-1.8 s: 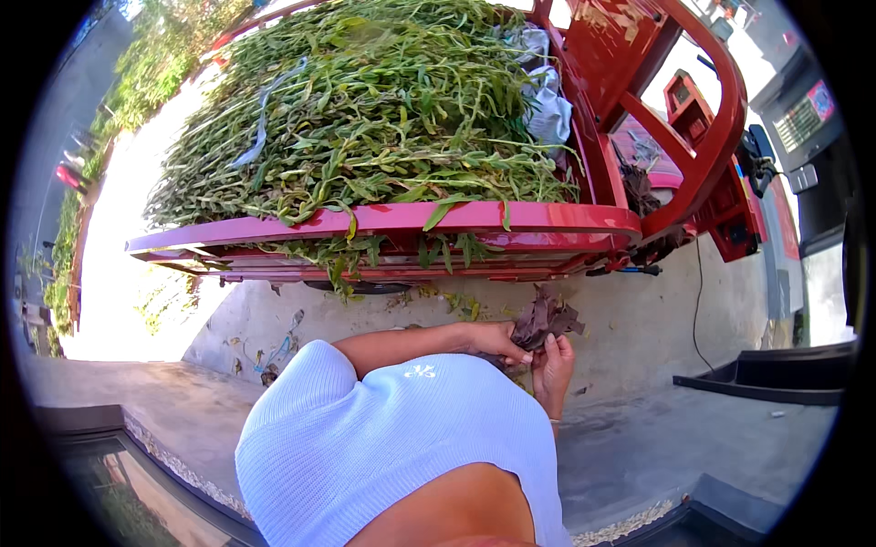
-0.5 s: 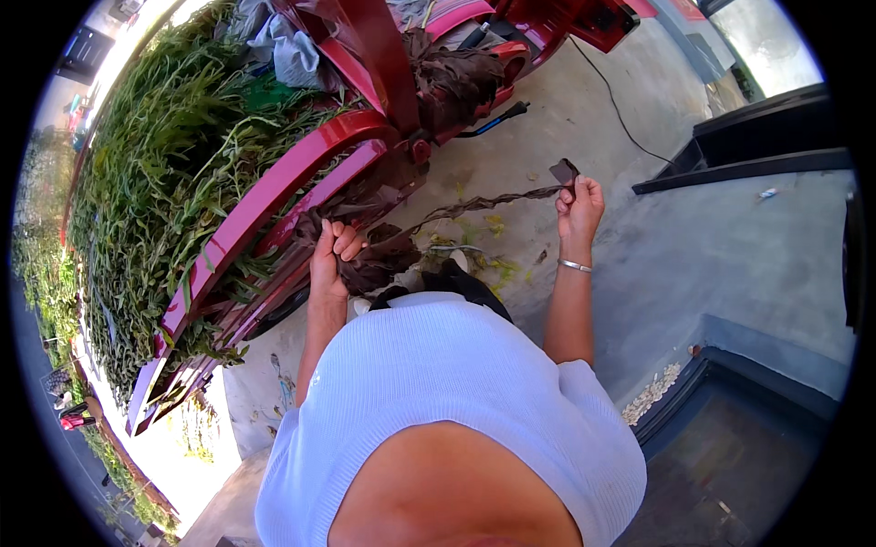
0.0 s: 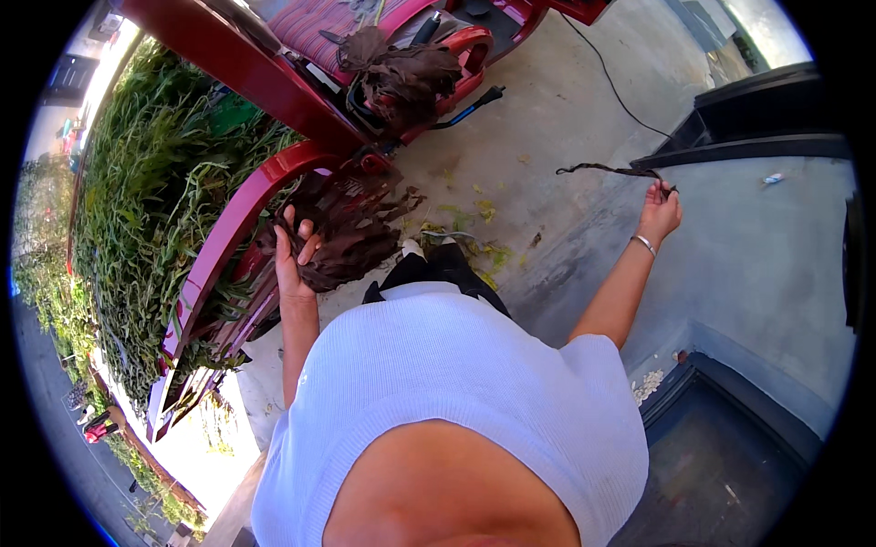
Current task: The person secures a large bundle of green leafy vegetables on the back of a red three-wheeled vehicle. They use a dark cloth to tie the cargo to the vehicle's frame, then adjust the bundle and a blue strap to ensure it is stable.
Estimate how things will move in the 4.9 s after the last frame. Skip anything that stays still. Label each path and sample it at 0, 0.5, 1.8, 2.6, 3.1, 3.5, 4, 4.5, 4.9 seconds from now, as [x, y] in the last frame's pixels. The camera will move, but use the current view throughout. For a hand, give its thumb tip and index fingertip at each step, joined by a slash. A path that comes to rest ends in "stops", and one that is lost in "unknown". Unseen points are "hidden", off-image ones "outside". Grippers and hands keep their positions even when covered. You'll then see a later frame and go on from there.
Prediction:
bundle of dark brown cloth strips: [339, 232] [409, 211] [494, 131] [518, 132] [509, 146] [518, 161] [512, 158] [492, 155] [481, 120]
single dark brown cloth strip: [619, 170] [475, 173] [554, 84] [512, 86] [509, 101] [491, 122] [492, 122] [518, 125] [490, 132]
left hand: [279, 227]/[294, 205] [386, 181]/[425, 166] [514, 80]/[511, 103] [521, 131]/[518, 105] [525, 140]/[513, 128] [511, 134]/[513, 138] [514, 142]/[512, 146] [499, 141]/[498, 149] [497, 140]/[489, 137]
right hand: [672, 189]/[666, 188] [501, 178]/[503, 184] [561, 98]/[562, 84] [528, 89]/[527, 85] [523, 104]/[522, 101] [520, 130]/[517, 120] [526, 135]/[517, 128] [534, 113]/[539, 113] [546, 154]/[544, 147]

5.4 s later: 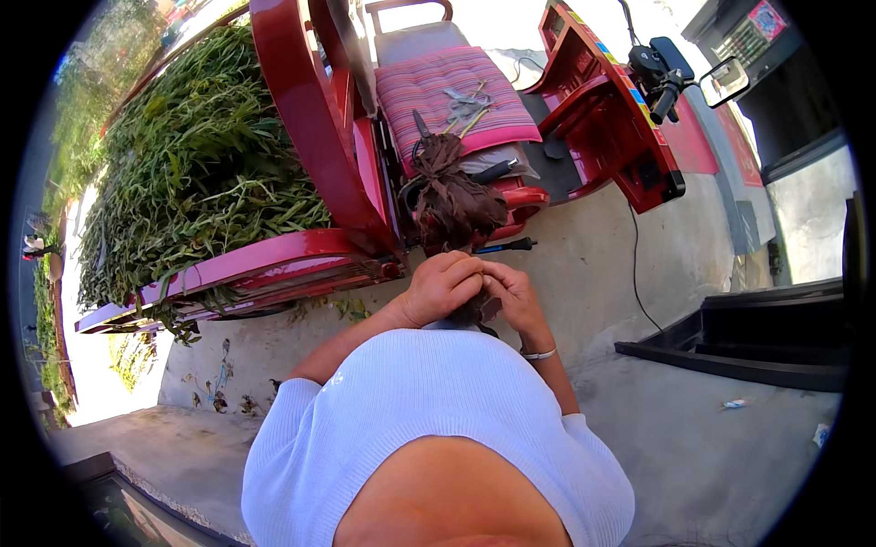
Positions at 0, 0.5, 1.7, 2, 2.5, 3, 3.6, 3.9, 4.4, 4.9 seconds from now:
bundle of dark brown cloth strips: [472, 301] [434, 276] [329, 224] [318, 244] [318, 244] [318, 244] hidden hidden hidden hidden
single dark brown cloth strip: [459, 300] [414, 298] hidden hidden hidden hidden hidden hidden hidden hidden
light blue strap: hidden hidden [100, 235] [100, 235] [100, 235] [100, 235] [100, 235] [124, 187] [66, 232] [46, 290]
left hand: [472, 289]/[477, 280] [415, 316]/[398, 310] [312, 248]/[283, 224] [307, 286]/[279, 264] [162, 367]/[155, 368] [97, 402]/[99, 394] unknown
right hand: [485, 279]/[474, 272] [473, 267]/[471, 266] [685, 325]/[677, 289] [480, 288]/[412, 228] [119, 436]/[102, 429] [116, 358]/[112, 354] [109, 237]/[109, 229] [133, 214]/[139, 218] [62, 221]/[64, 222] [42, 290]/[43, 288]

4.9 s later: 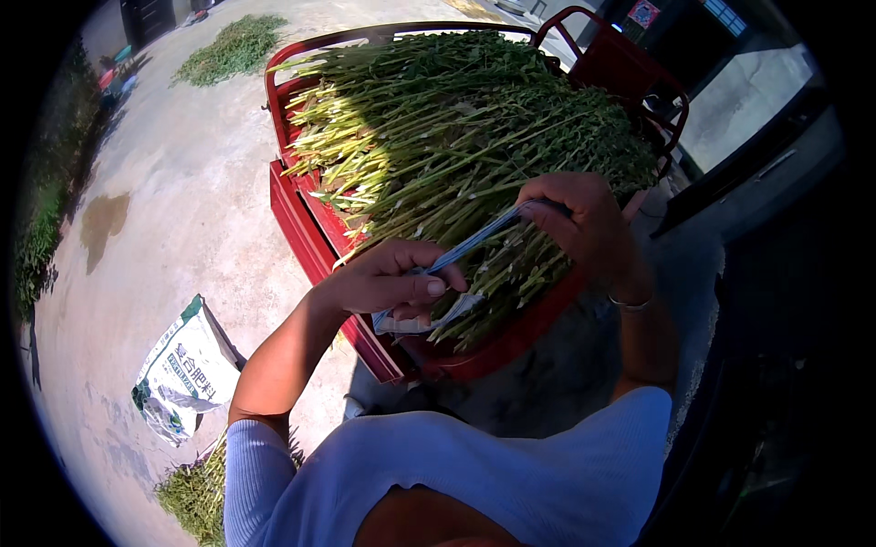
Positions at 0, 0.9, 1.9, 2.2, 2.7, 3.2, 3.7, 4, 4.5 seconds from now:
light blue strap: [472, 241] [528, 126] [513, 124] stops
handful of green stalks: hidden hidden hidden hidden [433, 102] [443, 44] [447, 73] [448, 89] [427, 115]
left hand: [437, 281]/[454, 273] [474, 87]/[469, 86] [381, 73]/[378, 60] [386, 78]/[385, 65] [379, 68]/[378, 50] [394, 98]/[399, 89] [393, 95]/[395, 97] [381, 98]/[384, 99] [387, 124]/[389, 128]
right hand: [528, 209]/[529, 203] [581, 174]/[586, 177] [479, 197]/[492, 190] [409, 94]/[413, 107] [426, 102]/[434, 103] [425, 49]/[443, 49] [426, 114]/[437, 111] [445, 85]/[444, 90] [432, 110]/[442, 117]

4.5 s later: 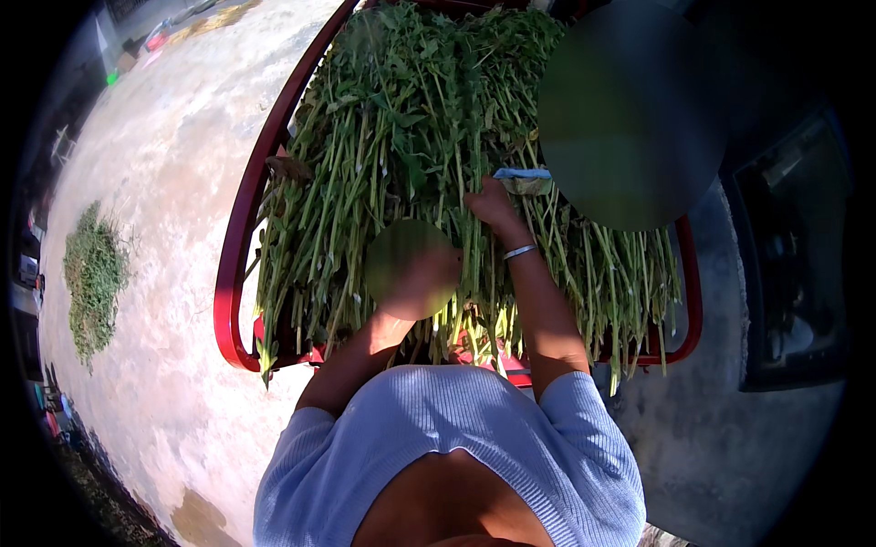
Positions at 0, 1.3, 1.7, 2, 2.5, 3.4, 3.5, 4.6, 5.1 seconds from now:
handful of green stalks: [463, 205] [427, 219] [416, 215] [425, 220] [424, 222] [414, 211] [414, 211] [424, 226] [438, 237]
left hand: [434, 254]/[439, 256] [423, 259]/[439, 266] [412, 250]/[425, 261] [421, 258]/[434, 269] [429, 271]/[437, 267] [398, 244]/[423, 249] [399, 244]/[423, 249] [427, 260]/[439, 263] [444, 280]/[446, 284]
right hand: [462, 195]/[471, 189] [474, 219]/[473, 225] [471, 228]/[481, 220] [470, 171]/[475, 163] [423, 186]/[434, 182] [431, 239]/[447, 241] [433, 239]/[447, 243] [492, 302]/[498, 293] [460, 274]/[469, 281]

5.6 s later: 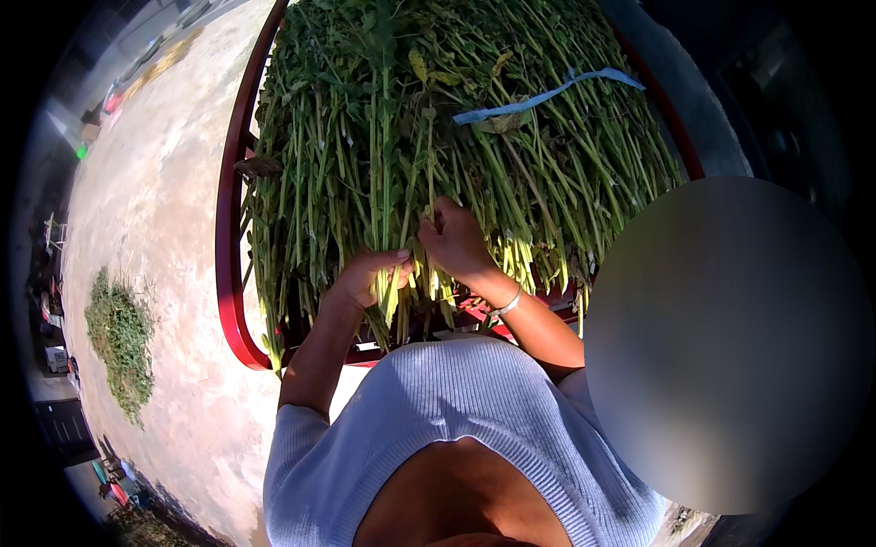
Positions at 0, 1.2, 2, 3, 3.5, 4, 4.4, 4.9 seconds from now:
light blue strap: [550, 94] [568, 85] [581, 110] stops
handful of green stalks: [386, 185] [405, 176] [412, 186] [394, 180] [425, 184] [423, 191] [430, 192] [430, 189]
wilted yellowish leaf: [502, 123] [502, 123] [502, 123] [502, 123] [502, 123] [502, 123] [502, 123] [489, 161]
left hand: [401, 251]/[407, 257] [423, 237]/[432, 237] [429, 242]/[437, 252] [392, 239]/[405, 244] [441, 239]/[453, 245] [451, 258]/[458, 259] [440, 255]/[452, 250] [447, 252]/[462, 248]
right hand: [419, 228]/[433, 230] [549, 117]/[541, 103] [431, 181]/[444, 186] [543, 180]/[549, 177] [447, 190]/[445, 201] [462, 194]/[467, 185] [453, 242]/[461, 229] [455, 190]/[462, 192]

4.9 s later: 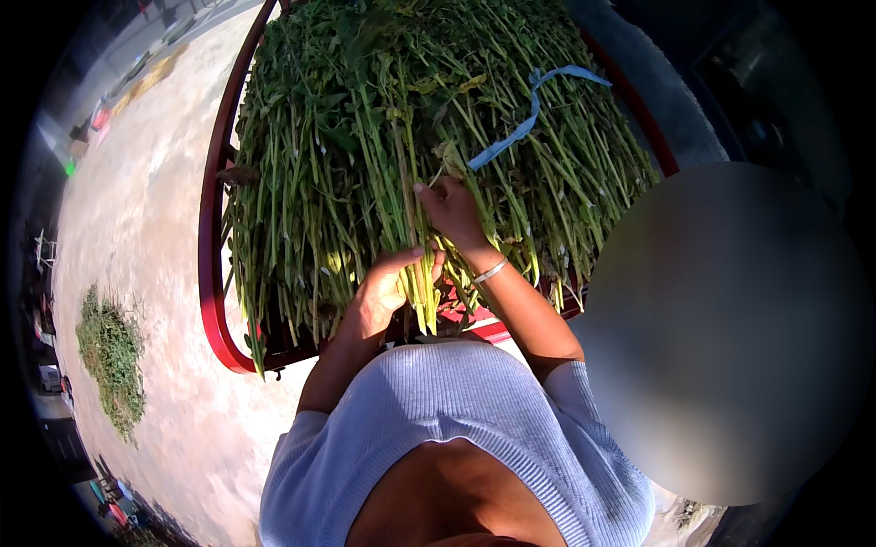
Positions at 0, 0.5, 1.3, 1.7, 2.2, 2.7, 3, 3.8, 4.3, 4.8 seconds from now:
light blue strap: [535, 104] [535, 104] [531, 80] [530, 74] [511, 89] [511, 89] [511, 89] [519, 102] [526, 84] [526, 106]
handful of green stalks: [397, 191] [390, 186] [383, 175] [381, 177] [392, 181] [401, 186] [401, 192] [360, 188] [368, 179] [350, 187]
wilted yellowish leaf: [449, 160] [479, 262] hidden hidden hidden hidden hidden hidden hidden hidden
left hand: [415, 251]/[431, 248] [396, 259]/[414, 252] [391, 249]/[405, 248] [390, 256]/[407, 254] [401, 245]/[421, 242] [411, 244]/[431, 249] [410, 251]/[429, 253] [364, 248]/[378, 243] [365, 245]/[383, 235] [352, 250]/[373, 230]
right hand: [421, 192]/[428, 193] [493, 285]/[499, 291] [489, 101]/[493, 100] [513, 123]/[514, 88] [471, 193]/[472, 164] [432, 229]/[439, 206] [422, 244]/[441, 230] [539, 154]/[537, 151] [486, 131]/[481, 122] [501, 160]/[509, 165]

